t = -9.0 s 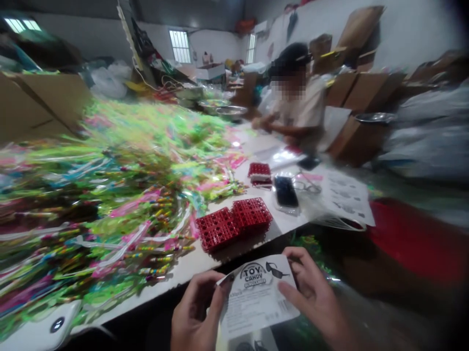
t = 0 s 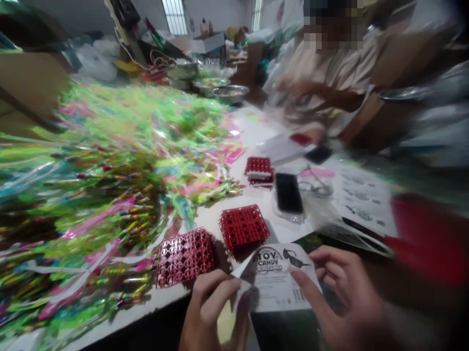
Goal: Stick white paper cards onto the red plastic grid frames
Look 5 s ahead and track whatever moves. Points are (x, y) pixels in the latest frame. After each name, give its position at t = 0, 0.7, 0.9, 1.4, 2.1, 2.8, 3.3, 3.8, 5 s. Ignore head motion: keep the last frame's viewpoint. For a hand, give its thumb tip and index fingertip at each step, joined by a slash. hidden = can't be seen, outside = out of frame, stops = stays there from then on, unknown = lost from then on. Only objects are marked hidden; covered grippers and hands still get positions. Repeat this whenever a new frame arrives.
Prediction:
label sheet with yellow backing: (267, 333) (226, 315) stops
white Toy Candy label card: (277, 278) (249, 228) (249, 225) (247, 223) (244, 225) (244, 227) (245, 227) (246, 226) hidden
left hand: (227, 286)/(233, 279) (225, 222)/(229, 217) (224, 218)/(226, 217) (224, 214)/(225, 214) (222, 217)/(224, 216) (221, 219)/(224, 218) (222, 220)/(225, 218) (224, 222)/(225, 218) unknown
right hand: (297, 266)/(310, 260) (265, 219)/(273, 212) (264, 215)/(272, 208) (263, 216)/(269, 206) (266, 215)/(263, 210) (267, 216)/(263, 212) (264, 216)/(263, 213) (260, 218)/(263, 208) unknown

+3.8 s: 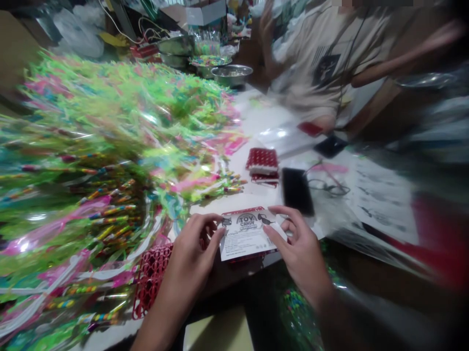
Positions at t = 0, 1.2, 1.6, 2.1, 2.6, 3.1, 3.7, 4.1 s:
white Toy Candy label card: (248, 233) hidden hidden hidden hidden outside outside hidden
red plastic grid frame: (248, 234) hidden hidden hidden hidden outside outside outside

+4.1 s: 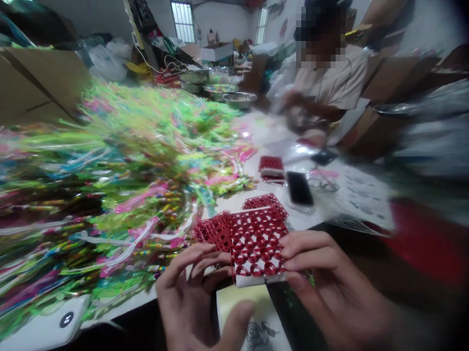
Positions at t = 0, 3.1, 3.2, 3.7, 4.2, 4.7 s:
white Toy Candy label card: (260, 277) (325, 246) (337, 243) (386, 298) (295, 175) (272, 171)
red plastic grid frame: (259, 244) (337, 288) (347, 282) (415, 311) (309, 169) (274, 162)
right hand: (287, 268)/(288, 270) (345, 250)/(335, 245) (362, 252)/(351, 246) (446, 325)/(440, 327) (327, 165)/(326, 167) (283, 159)/(279, 163)

